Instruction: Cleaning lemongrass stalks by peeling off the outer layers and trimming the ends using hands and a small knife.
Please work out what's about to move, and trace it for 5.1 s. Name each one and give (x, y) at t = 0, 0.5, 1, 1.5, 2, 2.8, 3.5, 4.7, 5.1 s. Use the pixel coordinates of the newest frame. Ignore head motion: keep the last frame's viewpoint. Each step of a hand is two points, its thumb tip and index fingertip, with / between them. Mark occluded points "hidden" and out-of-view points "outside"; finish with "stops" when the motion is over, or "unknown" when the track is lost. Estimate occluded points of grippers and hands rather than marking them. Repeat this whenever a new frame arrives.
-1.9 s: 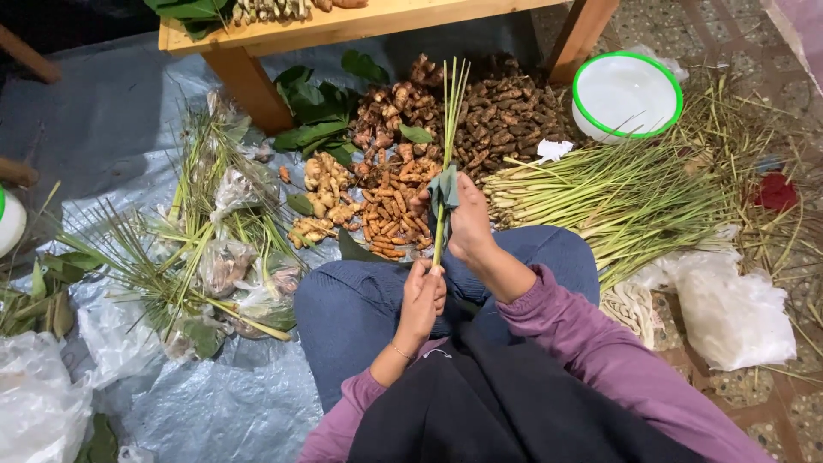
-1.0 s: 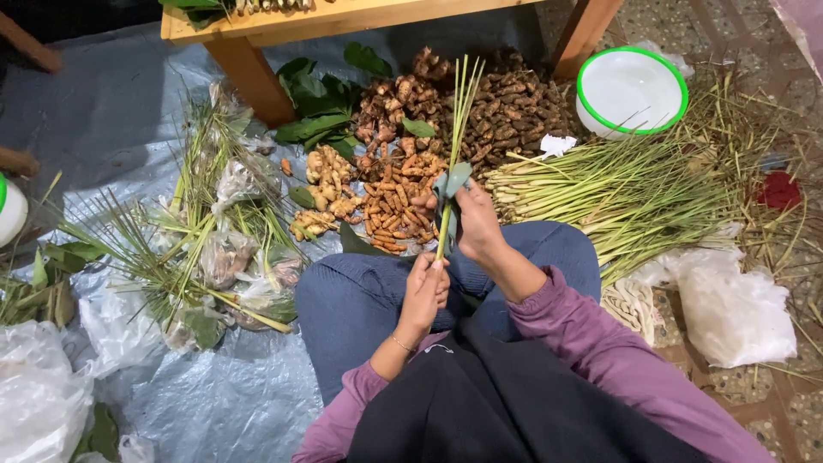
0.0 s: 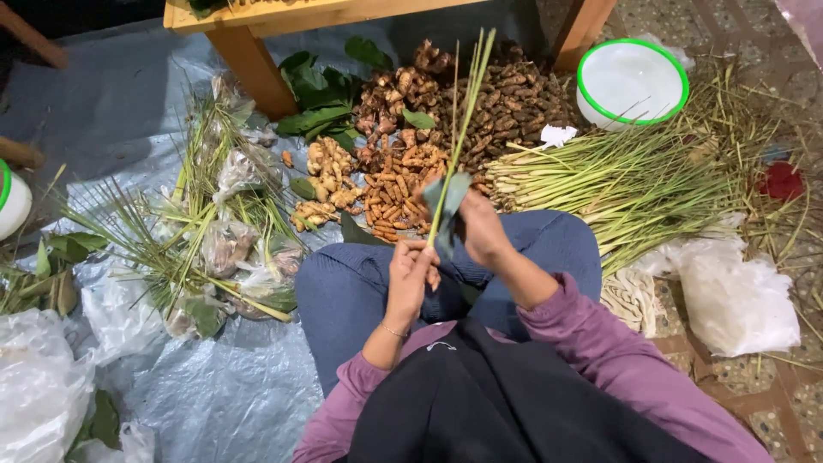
small grey-green cloth: (446, 201) (454, 194) (432, 236) (439, 218) (446, 209) (438, 219) (438, 221) (436, 221) (448, 202)
trimmed lemongrass stalk: (458, 148) (466, 159) (460, 156) (443, 138) (462, 138) (449, 135) (459, 135) (449, 164) (450, 172)
left hand: (427, 247)/(425, 243) (436, 256)/(435, 251) (430, 255)/(427, 248) (432, 245)/(433, 235) (438, 245)/(436, 234) (437, 247)/(430, 242) (431, 244)/(437, 244) (433, 251)/(435, 248) (444, 260)/(445, 256)
right hand: (447, 187)/(429, 182) (451, 188)/(438, 188) (436, 240)/(428, 232) (437, 209)/(424, 215) (449, 198)/(438, 215) (431, 227)/(426, 226) (444, 207)/(417, 219) (430, 220)/(422, 219) (446, 196)/(433, 197)

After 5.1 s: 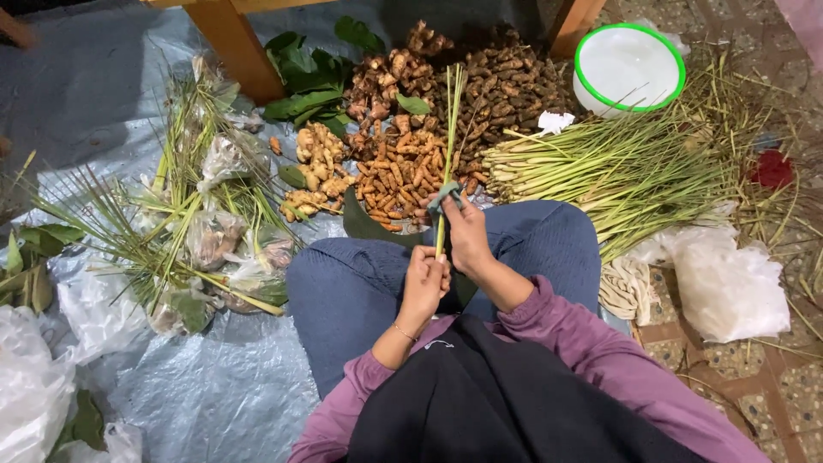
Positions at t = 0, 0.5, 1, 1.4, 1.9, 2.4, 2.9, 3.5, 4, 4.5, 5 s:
small grey-green cloth: (445, 198) (457, 180) (491, 140) (524, 130) (513, 166) (448, 211) (452, 177) (471, 137) (489, 115) (508, 144) (433, 228)
trimmed lemongrass stalk: (447, 167) (456, 177) (467, 176) (484, 175) (436, 165) (457, 177) (454, 177) (463, 177) (471, 176) (435, 167) (438, 160)
left hand: (440, 257)/(441, 253) (446, 260)/(447, 256) (451, 266)/(453, 262) (449, 267)/(453, 264) (430, 250)/(436, 248) (439, 253)/(447, 254) (438, 255)/(447, 256) (441, 259)/(450, 260) (442, 260)/(452, 263) (427, 254)/(434, 250) (428, 240)/(431, 227)
right hand: (443, 193)/(430, 193) (463, 177)/(448, 175) (497, 136)/(486, 140) (541, 110)/(529, 115) (540, 135)/(509, 145) (439, 201)/(430, 210) (449, 164)/(435, 174) (483, 120)/(464, 130) (507, 94)/(487, 102) (539, 111)/(510, 114) (425, 223)/(420, 230)

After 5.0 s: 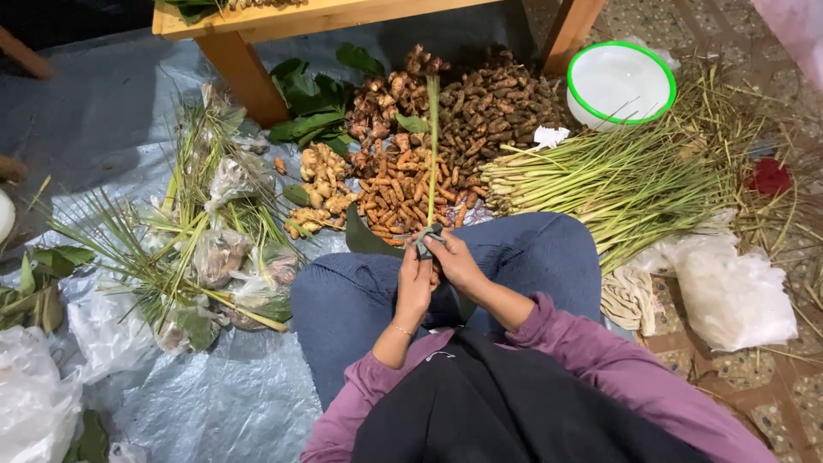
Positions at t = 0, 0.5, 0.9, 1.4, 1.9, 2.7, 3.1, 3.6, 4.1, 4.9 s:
small grey-green cloth: (430, 239) (450, 199) (445, 189) (468, 155) (497, 124) (434, 216) (453, 173) (448, 185) (456, 218) (453, 215)
trimmed lemongrass stalk: (432, 174) (456, 183) (450, 181) (463, 190) (473, 191) (436, 145) (458, 148) (337, 26) outside hidden
left hand: (425, 251)/(427, 239) (441, 270)/(438, 265) (436, 266)/(433, 261) (437, 273)/(435, 267) (440, 275)/(438, 267) (429, 238)/(427, 226) (442, 247)/(439, 231) (348, 102)/(334, 79) outside (374, 35)/(376, 23)
right hand: (421, 235)/(416, 242) (454, 189)/(438, 201) (448, 165)/(429, 180) (489, 129)/(465, 140) (522, 101)/(498, 114) (425, 212)/(420, 208) (456, 158)/(442, 161) (442, 164)/(436, 165) (453, 198)/(442, 197) (443, 189)/(445, 194)

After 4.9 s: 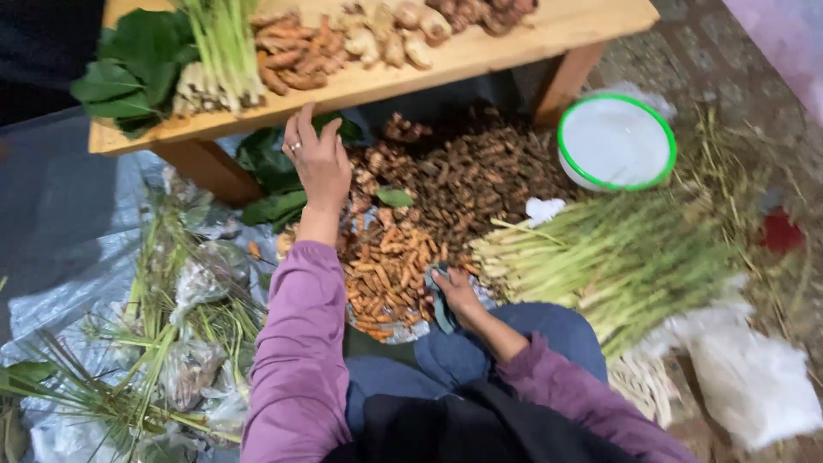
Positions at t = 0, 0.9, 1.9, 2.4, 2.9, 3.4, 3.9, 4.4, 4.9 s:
small grey-green cloth: (438, 293) (492, 276) (477, 282) (444, 299) (436, 313) (457, 292) (490, 261) (450, 313) (473, 289)
lemongrass stalk with long forked leaves: hidden hidden (469, 223) (471, 244) (469, 247) (481, 253) (493, 263) (482, 246) (500, 249)
left hand: (339, 134)/(340, 123) (511, 274)/(513, 258) (419, 310)/(425, 313) (428, 340)/(440, 345) (423, 334)/(436, 338) (439, 343)/(438, 336) (448, 365)/(450, 341) (439, 353)/(438, 336) (434, 355)/(432, 331)
right hand: (426, 269)/(429, 269) (485, 270)/(483, 262) (491, 266)/(483, 258) (434, 291)/(437, 271) (425, 316)/(418, 291) (461, 281)/(453, 257) (498, 250)/(499, 224) (440, 316)/(433, 288) (476, 278)/(471, 248)

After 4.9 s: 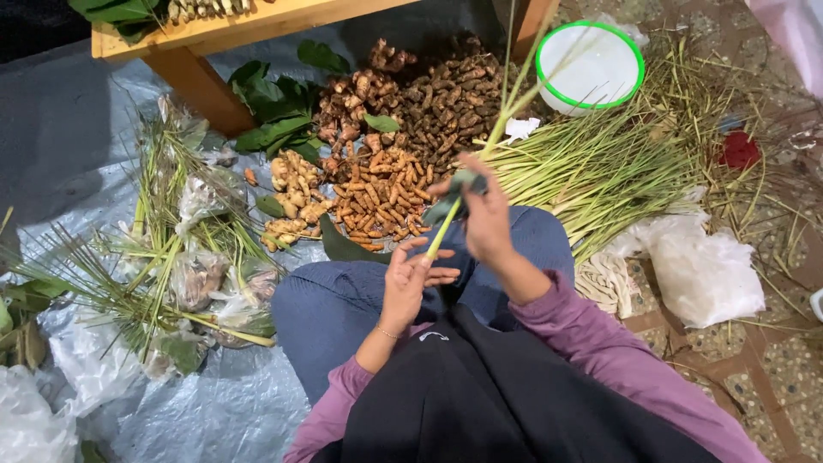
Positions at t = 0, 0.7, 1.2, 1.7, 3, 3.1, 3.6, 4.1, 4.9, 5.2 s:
small grey-green cloth: (460, 189) (439, 238) (434, 281) (437, 211) (511, 147) (511, 146) (530, 146) (422, 221) (446, 188) (467, 168)
lemongrass stalk with long forked leaves: (486, 152) (455, 153) (403, 156) (423, 181) (440, 210) (440, 210) (413, 212) (420, 199) (432, 207) (428, 216)
left hand: (425, 258)/(423, 240) (410, 213)/(422, 204) (415, 213)/(419, 199) (420, 232)/(418, 224) (405, 280)/(414, 272) (405, 280)/(414, 271) (389, 275)/(397, 265) (406, 258)/(408, 248) (406, 277)/(413, 268) (394, 286)/(402, 276)
right hand: (464, 179)/(459, 149) (435, 243)/(420, 223) (435, 280)/(413, 269) (431, 205)/(411, 204) (528, 125)/(524, 112) (528, 124)/(525, 111) (571, 131)/(569, 111) (424, 219)/(421, 191) (458, 173)/(460, 155) (483, 151)/(485, 132)

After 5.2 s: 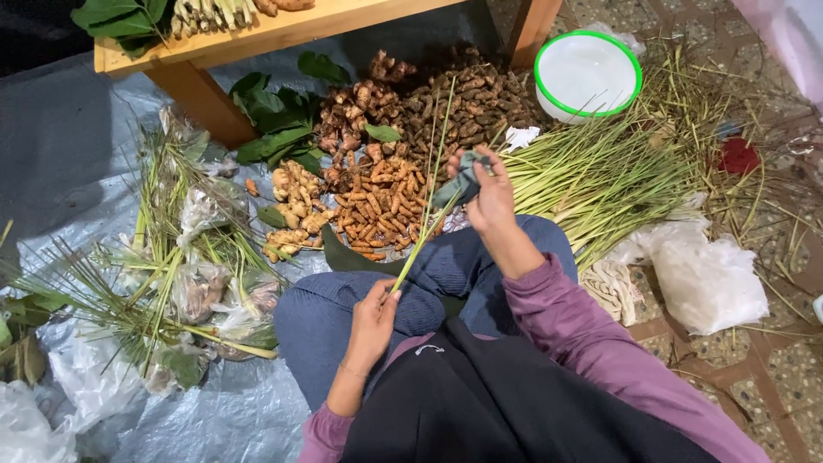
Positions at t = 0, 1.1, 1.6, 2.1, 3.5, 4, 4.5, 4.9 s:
small grey-green cloth: (464, 177) (432, 202) (394, 256) (398, 258) (436, 195) (464, 164) (478, 145) (527, 126)
lemongrass stalk with long forked leaves: (427, 225) (374, 224) (402, 230) (401, 228) (432, 228) (435, 230) (433, 232) (403, 256)
left hand: (394, 295)/(402, 285) (362, 288)/(366, 277) (389, 278)/(390, 274) (387, 279)/(384, 271) (396, 298)/(401, 292) (388, 306)/(395, 298) (384, 314)/(388, 306) (375, 317)/(378, 309)
right hand: (480, 161)/(482, 142) (451, 188)/(428, 183) (389, 253)/(394, 255) (397, 258)/(407, 249) (449, 193)/(443, 181) (473, 163)/(469, 154) (491, 149)/(486, 141) (545, 129)/(544, 119)

